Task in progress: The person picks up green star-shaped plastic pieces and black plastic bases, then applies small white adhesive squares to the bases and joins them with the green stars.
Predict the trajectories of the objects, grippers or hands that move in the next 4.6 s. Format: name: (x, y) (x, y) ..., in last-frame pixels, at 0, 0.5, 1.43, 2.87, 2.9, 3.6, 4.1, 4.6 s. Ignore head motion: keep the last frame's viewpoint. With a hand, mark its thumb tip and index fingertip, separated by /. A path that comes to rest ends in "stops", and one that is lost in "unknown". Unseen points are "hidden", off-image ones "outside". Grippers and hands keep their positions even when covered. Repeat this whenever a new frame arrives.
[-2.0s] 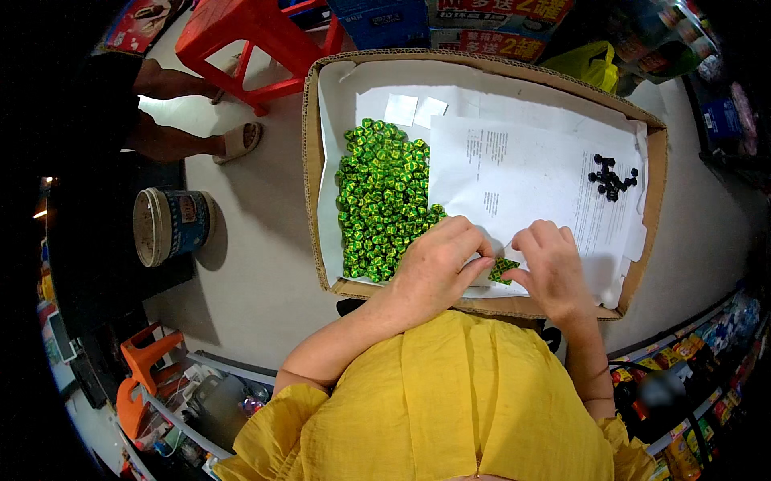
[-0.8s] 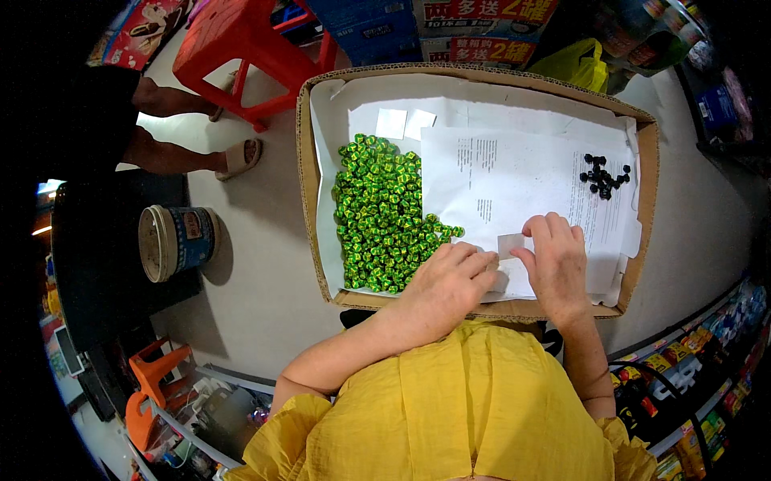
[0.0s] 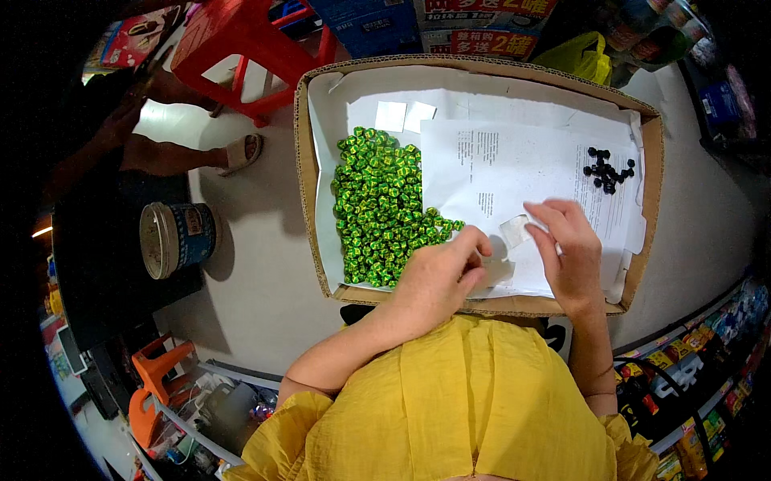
green foil wrapper square with white backing: hidden (515, 249) (492, 267) (486, 275) (486, 273) (464, 264) (467, 277) (465, 250)
small stack of white-backed green foil squares: (516, 231) (490, 245) (517, 226) stops
left hand: (482, 274)/(478, 255) (471, 246)/(472, 225) (442, 237)/(443, 220) (353, 230)/(340, 209) (343, 223)/(329, 206) (307, 175)/(312, 167) (365, 264)/(360, 254) (323, 187)/(323, 181)
right hand: (533, 231)/(535, 216) (510, 258)/(517, 237) (505, 265)/(508, 261) (501, 271)/(502, 268) (501, 268)/(501, 265) (481, 261)/(481, 256) (481, 261)/(478, 256) (479, 248)/(480, 239)

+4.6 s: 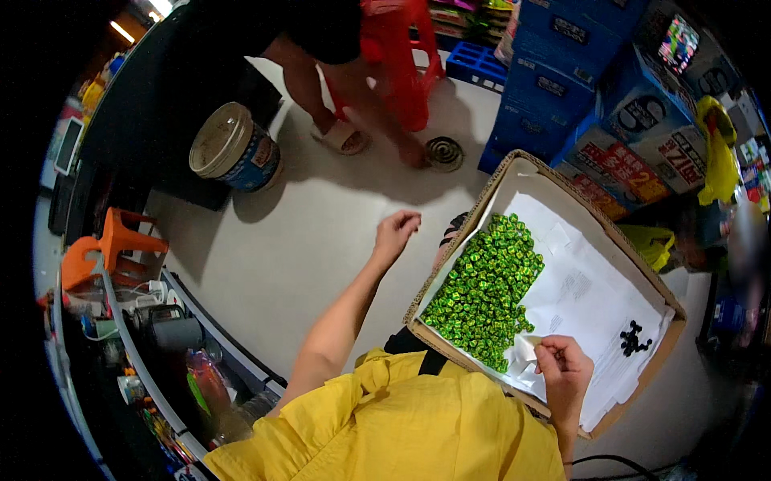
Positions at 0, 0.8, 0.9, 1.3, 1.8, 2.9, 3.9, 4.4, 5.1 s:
green foil wrapper square with white backing: (526, 348) (531, 349) (531, 349) (540, 344) (524, 347) (518, 314) (509, 320) (529, 344) (527, 340)
left hand: (416, 224)/(416, 218) (384, 298)/(382, 302) (386, 309)/(384, 310) (392, 325)/(391, 324) (522, 345)/(528, 325) (508, 301)/(517, 290) (506, 316)/(510, 302) (522, 338)/(528, 328) (520, 334)/(527, 324)
right hand: (537, 351)/(542, 346) (543, 349)/(547, 346) (543, 348)/(547, 345) (552, 343)/(556, 341) (536, 357)/(539, 351) (553, 362)/(566, 353) (592, 349)/(594, 346) (607, 349)/(615, 338) (621, 367)/(627, 365)

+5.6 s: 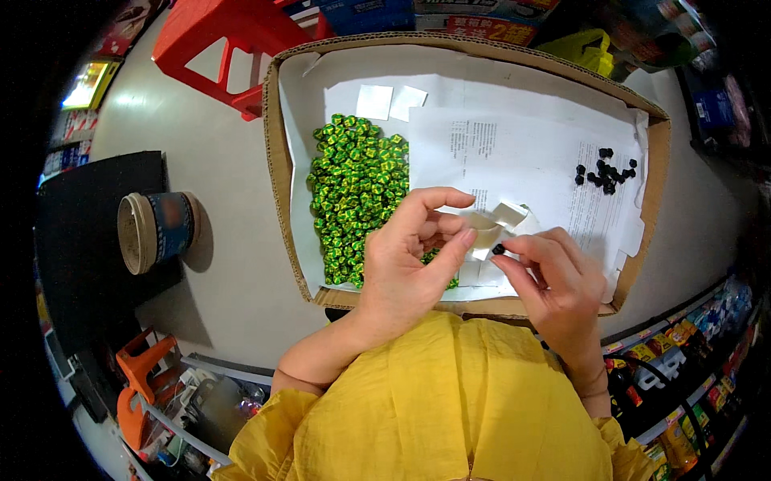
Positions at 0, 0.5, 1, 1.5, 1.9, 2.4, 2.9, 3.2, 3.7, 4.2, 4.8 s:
green foil wrapper square with white backing: (481, 231) (486, 237) (488, 254) (491, 257) (488, 263) (478, 270) (480, 279) (479, 277) (483, 272) (492, 257) (489, 257)
small black plastic base: (499, 249) (488, 248) (482, 255) (488, 269) (489, 268) (478, 270) hidden hidden hidden hidden hidden
left hand: (469, 237)/(465, 200) (476, 246)/(470, 213) (472, 252)/(464, 214) (479, 265)/(470, 222) (480, 274)/(478, 233) (471, 286)/(468, 233) (469, 288)/(468, 237) (465, 284)/(465, 236) (469, 281)/(461, 231) (477, 268)/(462, 213) (477, 272)/(457, 214)
right hand: (503, 264)/(517, 247) (491, 261)/(504, 250) (506, 280)/(517, 256) (498, 280)/(506, 271) (490, 272)/(507, 254) (483, 276)/(493, 257) (493, 284)/(494, 271) (497, 304)/(486, 295) (490, 294)/(510, 266) (486, 272)/(509, 251) (491, 270)/(508, 252)

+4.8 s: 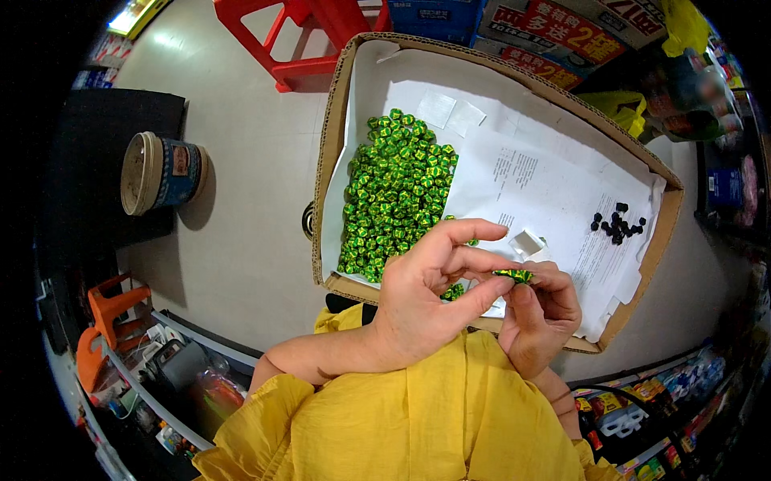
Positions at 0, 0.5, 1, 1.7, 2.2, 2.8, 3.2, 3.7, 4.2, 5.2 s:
green foil wrapper square with white backing: (513, 275) (516, 283) (496, 282) (500, 274) (505, 284) (499, 293) (496, 298) (506, 288) (501, 298) (500, 294)
left hand: (501, 287)/(495, 230) (503, 296)/(491, 237) (493, 290)/(474, 222) (496, 293)/(479, 230) (489, 303)/(478, 236) (484, 312)/(480, 255) (488, 306)/(494, 277) (494, 289)/(496, 276) (490, 299)/(489, 288) (479, 301)/(480, 290)
right hand: (510, 288)/(529, 274) (509, 291)/(529, 279) (506, 305)/(516, 286) (511, 287)/(521, 272) (506, 288)/(516, 279) (499, 293)/(499, 279) (503, 304)/(504, 297) (499, 293)/(512, 284) (514, 284)/(510, 290) (489, 309)/(507, 296)

